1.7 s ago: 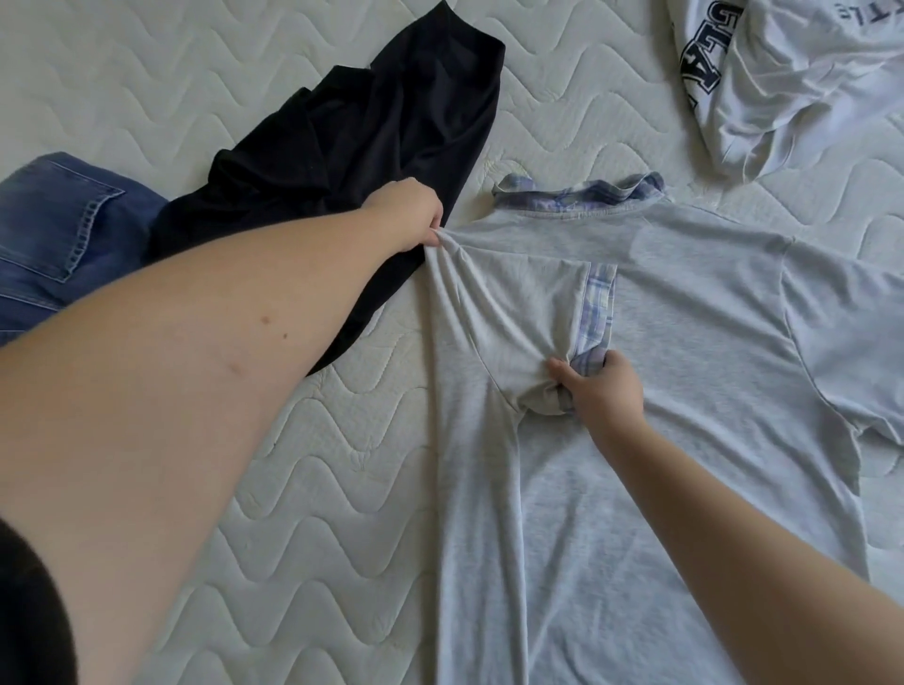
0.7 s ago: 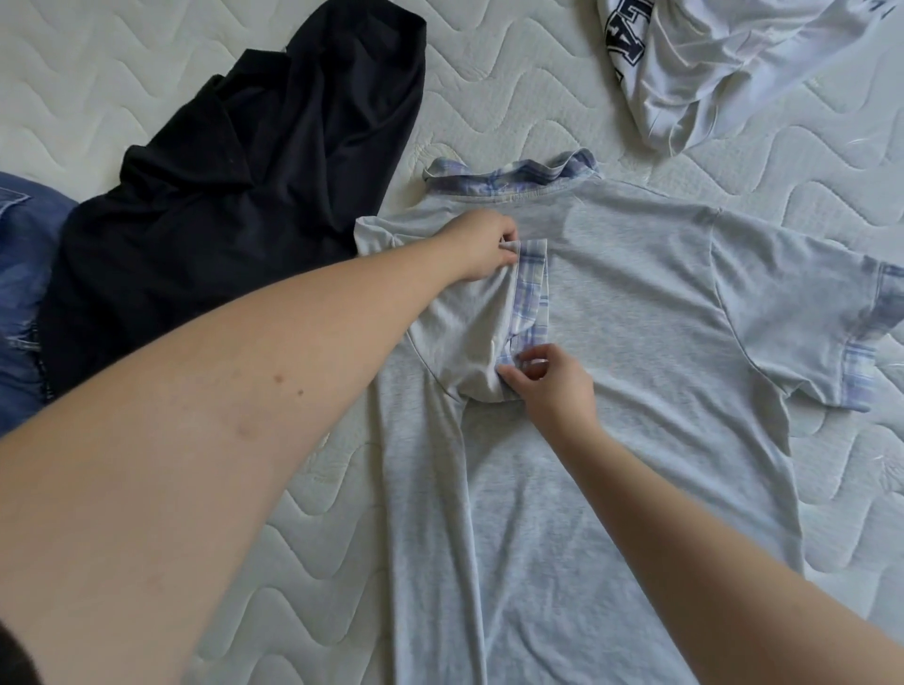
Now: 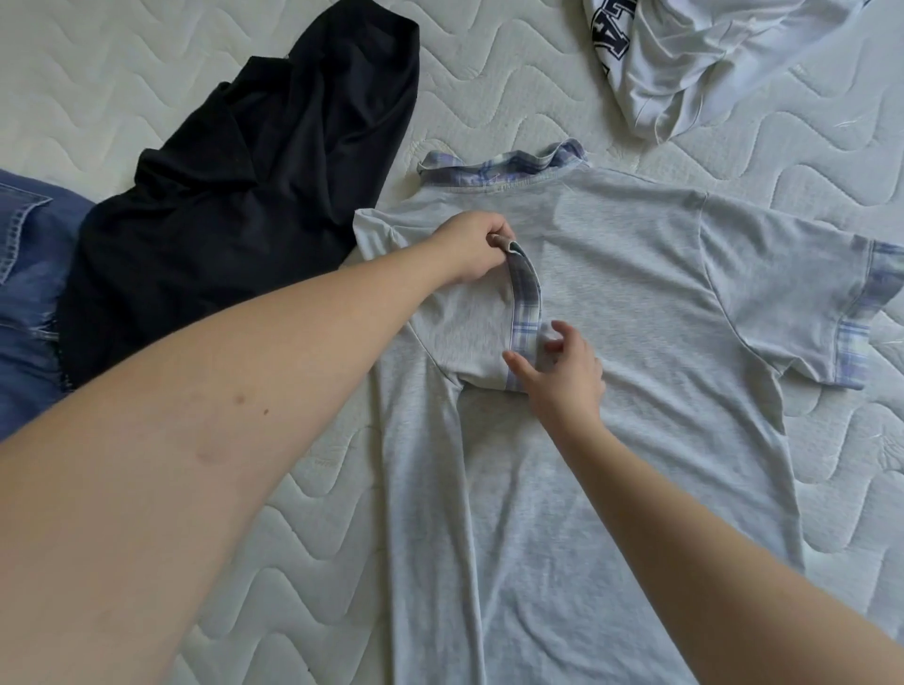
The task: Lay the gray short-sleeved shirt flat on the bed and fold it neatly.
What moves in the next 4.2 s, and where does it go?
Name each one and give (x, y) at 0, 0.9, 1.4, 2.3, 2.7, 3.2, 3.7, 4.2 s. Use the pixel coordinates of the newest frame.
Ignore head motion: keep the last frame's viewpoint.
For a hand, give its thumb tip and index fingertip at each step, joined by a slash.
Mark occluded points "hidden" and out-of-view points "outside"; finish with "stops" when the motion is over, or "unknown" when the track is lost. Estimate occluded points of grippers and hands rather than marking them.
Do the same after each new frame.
gray short-sleeved shirt with plaid trim: (579, 431) (575, 433) (573, 430) (572, 413) stops
left hand: (498, 254)/(511, 249) (383, 388)/(405, 363) (367, 326)/(365, 327) (376, 205)/(372, 220) (385, 211)/(379, 221) (381, 231)/(365, 213) (367, 221)/(384, 233) (378, 208)/(368, 222)
right hand: (507, 349)/(550, 325) (504, 396)/(474, 365) (498, 378)/(482, 356) (424, 389)/(415, 348) (421, 404)/(418, 354) (421, 400)/(418, 352) (437, 408)/(432, 346) (473, 367)/(492, 358)

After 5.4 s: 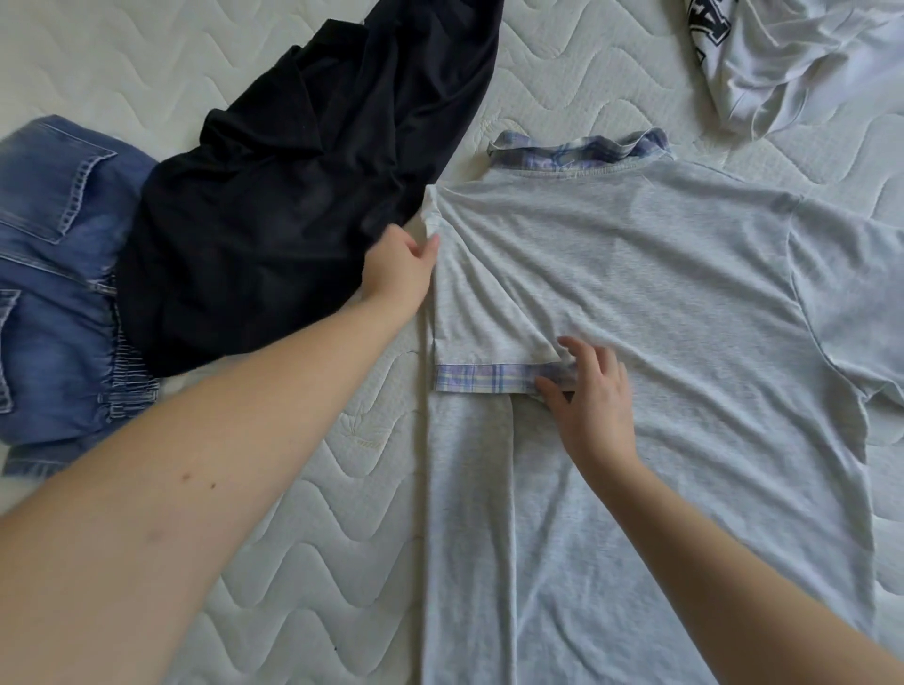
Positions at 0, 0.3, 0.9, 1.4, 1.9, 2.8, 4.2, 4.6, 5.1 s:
gray short-sleeved shirt with plaid trim: (636, 424) (638, 428) (630, 435) (624, 453) (644, 452) (672, 431) (628, 431) (598, 433) (600, 433)
left hand: (435, 235)/(413, 250) (438, 332)/(423, 349) (437, 367)/(420, 366) (503, 404)/(502, 386) (724, 379)/(726, 349) (821, 316)/(844, 321) (778, 269)/(738, 235) (679, 304)/(677, 282) (734, 208)/(711, 211)
right hand: (541, 376)/(561, 338) (549, 392)/(557, 365) (572, 400)/(579, 392) (666, 455)/(659, 438) (883, 425)/(889, 405) outside (808, 435)/(754, 390) (738, 468)/(718, 394) (778, 450)/(777, 379)

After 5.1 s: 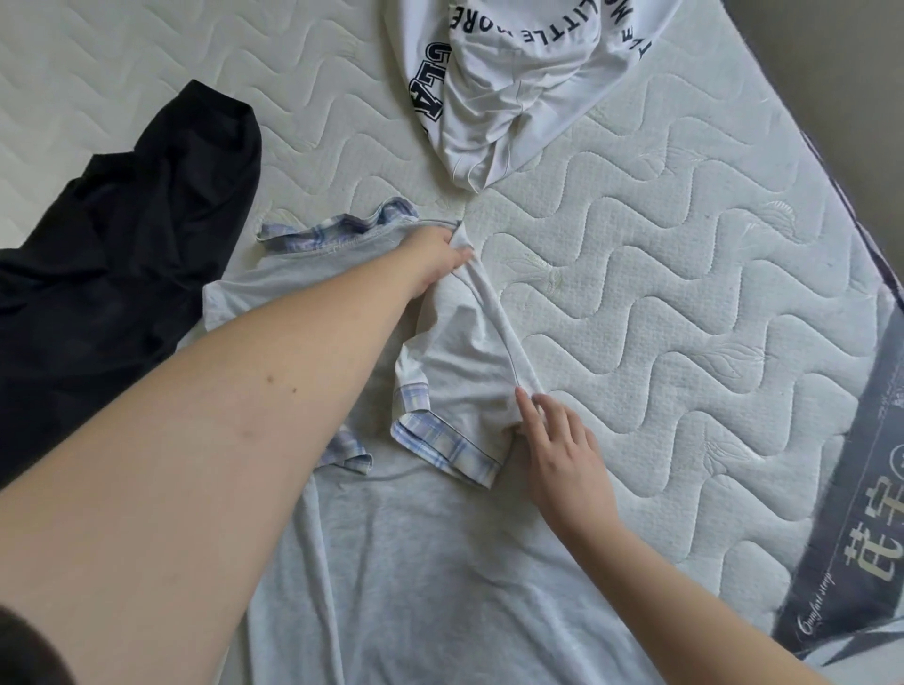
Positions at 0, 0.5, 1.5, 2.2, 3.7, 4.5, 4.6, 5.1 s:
gray short-sleeved shirt with plaid trim: (410, 473) (407, 471) (422, 479) (411, 483) (398, 544) (398, 546) (393, 545) (390, 523)
left hand: (473, 252)/(465, 255) (480, 267)/(473, 229) (420, 331)/(421, 312) (500, 444)/(489, 487) outside (490, 636)/(484, 632) (480, 586)/(472, 568) (454, 494)/(448, 499)
right hand: (546, 456)/(527, 393) (543, 433)/(548, 396) (601, 535)/(594, 478) (611, 624)/(629, 622) outside outside outside outside

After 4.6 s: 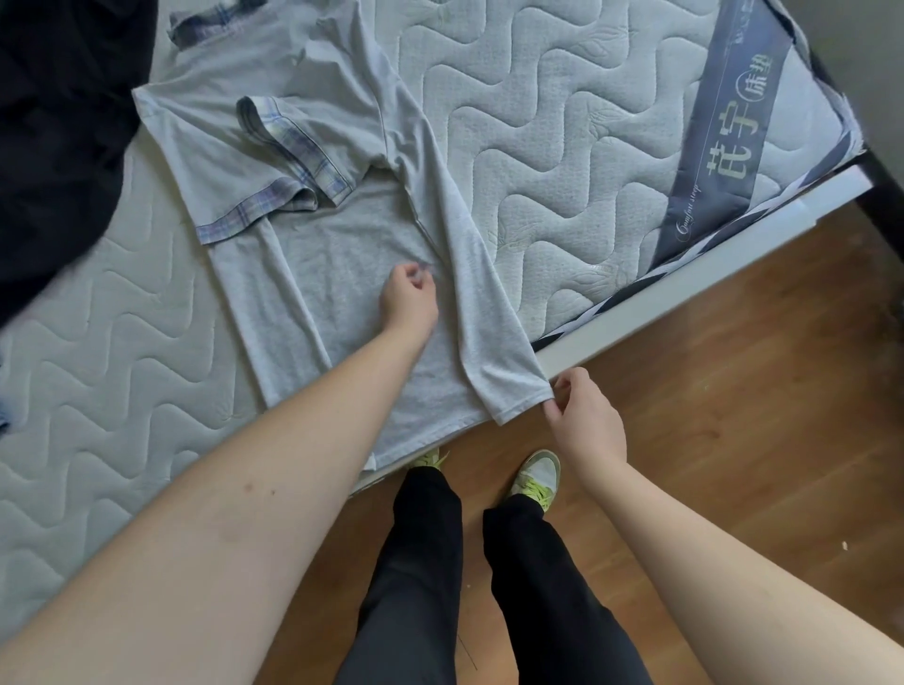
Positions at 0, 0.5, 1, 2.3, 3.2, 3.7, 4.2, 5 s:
gray short-sleeved shirt with plaid trim: (339, 226) (336, 220) (337, 221) (323, 218) (304, 208) (324, 220) (312, 198) (325, 211)
left hand: (425, 271)/(420, 272) (391, 210)/(388, 219) (434, 279)/(427, 275) (463, 403)/(440, 408) (291, 197)/(290, 222) (286, 113)/(261, 108) (224, 72)/(210, 67) outside/(322, 2)
right hand: (547, 395)/(557, 390) (545, 398)/(546, 399) (541, 400)/(549, 406) (522, 376)/(542, 385) (399, 235)/(400, 242) (351, 177)/(341, 121) (341, 155)/(325, 108) (399, 139)/(417, 140)

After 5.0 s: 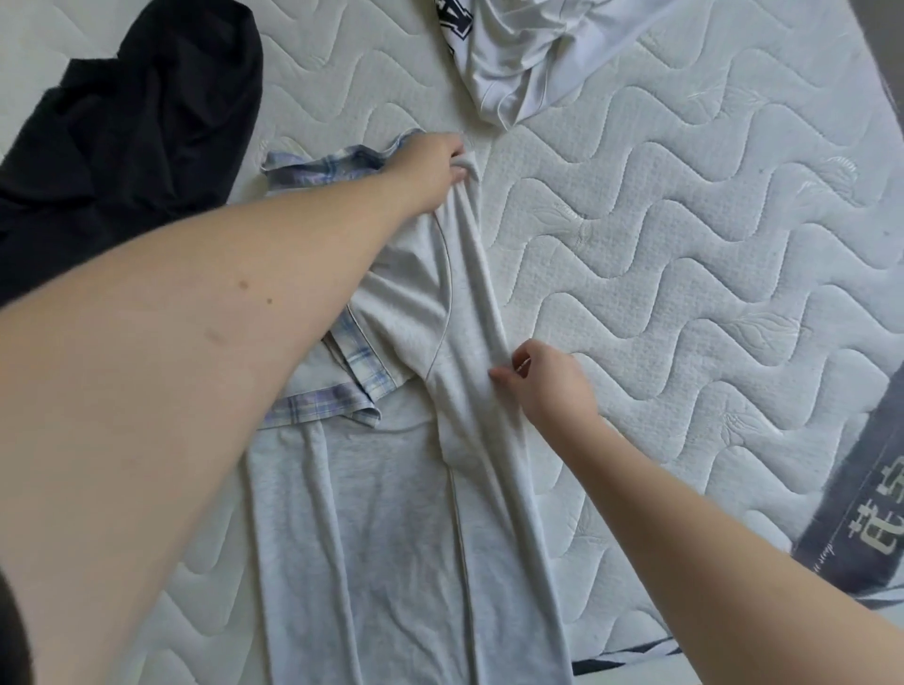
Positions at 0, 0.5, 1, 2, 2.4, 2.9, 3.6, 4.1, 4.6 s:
gray short-sleeved shirt with plaid trim: (388, 431) (393, 431) (389, 433) (389, 416) (388, 423) (391, 435) (393, 452) (398, 454) (397, 438)
left hand: (460, 171)/(448, 173) (461, 206)/(436, 196) (499, 213)/(458, 209) (426, 308)/(417, 334) (467, 455)/(454, 453) (484, 535)/(478, 532) (507, 676)/outside (467, 556)/(451, 585) (360, 306)/(330, 268)
right hand: (495, 366)/(515, 369) (497, 374)/(522, 373) (492, 349)/(512, 371) (482, 399)/(473, 379) (501, 471)/(523, 414) (529, 553)/(556, 585) outside (541, 617)/(562, 612) (473, 419)/(481, 379)

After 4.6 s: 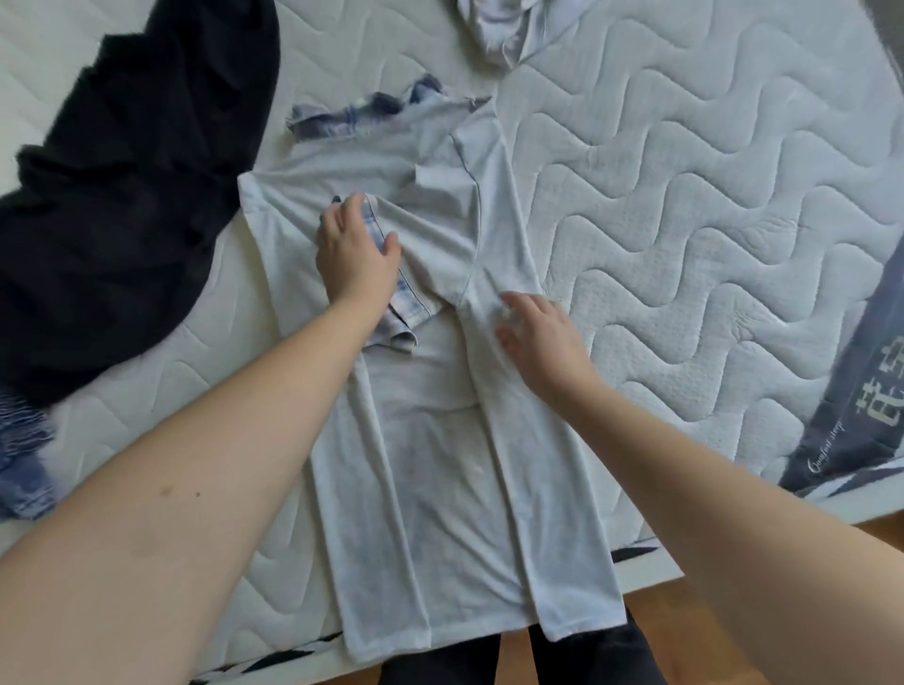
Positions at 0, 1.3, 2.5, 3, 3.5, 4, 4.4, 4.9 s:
gray short-sleeved shirt with plaid trim: (431, 360) (420, 336) (419, 345) stops
left hand: (389, 236)/(359, 204) (357, 255)/(373, 213) (325, 244)/(339, 220) (318, 238)/(345, 223) (310, 231)/(339, 217) (336, 239)/(348, 218) (320, 235)/(340, 235) (356, 221)/(318, 221)
right hand: (502, 329)/(506, 295) (451, 227)/(423, 193) (422, 265)/(442, 228) (412, 301)/(418, 308) (440, 325)/(426, 320) (427, 328)/(438, 336) (442, 352)/(450, 358) (412, 371)/(414, 322)

